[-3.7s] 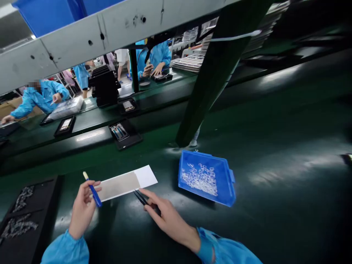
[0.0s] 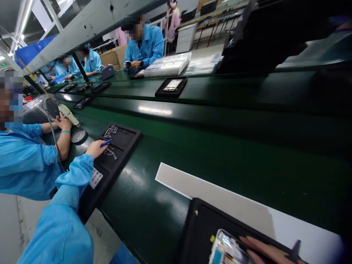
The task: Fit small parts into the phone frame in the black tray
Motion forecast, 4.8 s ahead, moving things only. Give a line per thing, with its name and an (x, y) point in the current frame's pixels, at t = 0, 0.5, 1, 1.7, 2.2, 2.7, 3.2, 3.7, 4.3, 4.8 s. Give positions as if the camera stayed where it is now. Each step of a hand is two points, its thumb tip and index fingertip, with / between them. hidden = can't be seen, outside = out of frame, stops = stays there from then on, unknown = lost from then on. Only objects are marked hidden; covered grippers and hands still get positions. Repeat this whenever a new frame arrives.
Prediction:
blue stick tool with cream tip: (106, 143) (110, 146) (114, 152) (143, 185) (148, 193) (149, 193) (143, 201) (211, 246) (209, 211) (205, 225)
black tweezers with white band: hidden hidden hidden outside (168, 187) (172, 187) (245, 236) outside outside outside
cluster of small black parts: hidden hidden (122, 156) (153, 188) (152, 187) (149, 184) (146, 180) stops
left hand: (106, 146)/(107, 144) (110, 149)/(110, 147) (117, 158)/(116, 157) (146, 185)/(146, 180) (147, 185)/(150, 183) (148, 185)/(149, 183) (149, 200)/(162, 196) (237, 261)/(231, 255) (228, 219)/(216, 210) (225, 232)/(226, 231)

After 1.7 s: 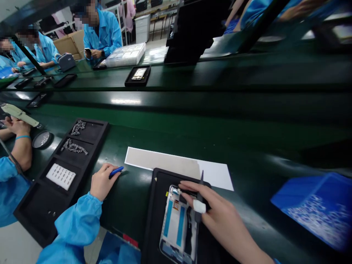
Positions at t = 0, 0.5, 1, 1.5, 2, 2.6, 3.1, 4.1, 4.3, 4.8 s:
blue stick tool with cream tip: (115, 172) (119, 178) (120, 178) (107, 186) (157, 200) (158, 175) (156, 187) (156, 178) (152, 177) (171, 186)
black tweezers with white band: (200, 198) (134, 167) (135, 166) (180, 185) (201, 199) (219, 203) (218, 198) (224, 196) outside (214, 194)
cluster of small black parts: (124, 172) (122, 172) (119, 169) (116, 167) stops
left hand: (118, 171)/(117, 167) (118, 171)/(119, 169) (118, 171)/(120, 169) (111, 183)/(125, 176) (170, 203)/(171, 201) (169, 177)/(163, 173) (169, 186)/(168, 186) (166, 179)/(162, 176) (165, 179)/(160, 176) (180, 187)/(178, 179)
right hand: (185, 192)/(179, 184) (126, 173)/(125, 164) (127, 171)/(127, 162) (177, 188)/(163, 169) (194, 201)/(186, 179) (194, 193)/(202, 180) (194, 190)/(201, 180) (208, 190)/(216, 181) (319, 205)/(333, 192) (213, 198)/(201, 185)

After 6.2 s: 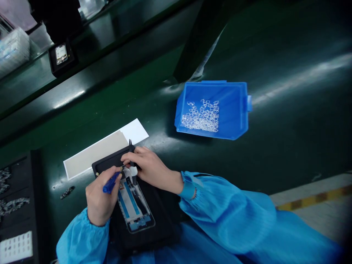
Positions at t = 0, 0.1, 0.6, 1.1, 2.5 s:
blue stick tool with cream tip: (112, 180) (114, 182) (67, 188) (121, 185) (108, 184)
black tweezers with white band: (133, 163) (133, 163) (132, 164) (146, 156) (133, 169)
left hand: (118, 175)/(116, 168) (119, 174)/(119, 169) (88, 177)/(83, 177) (113, 179)/(120, 170) (105, 178)/(113, 171)
right hand: (132, 163)/(122, 163) (133, 163)/(122, 163) (134, 164)/(122, 165) (132, 160)/(130, 159) (121, 170)/(127, 172)

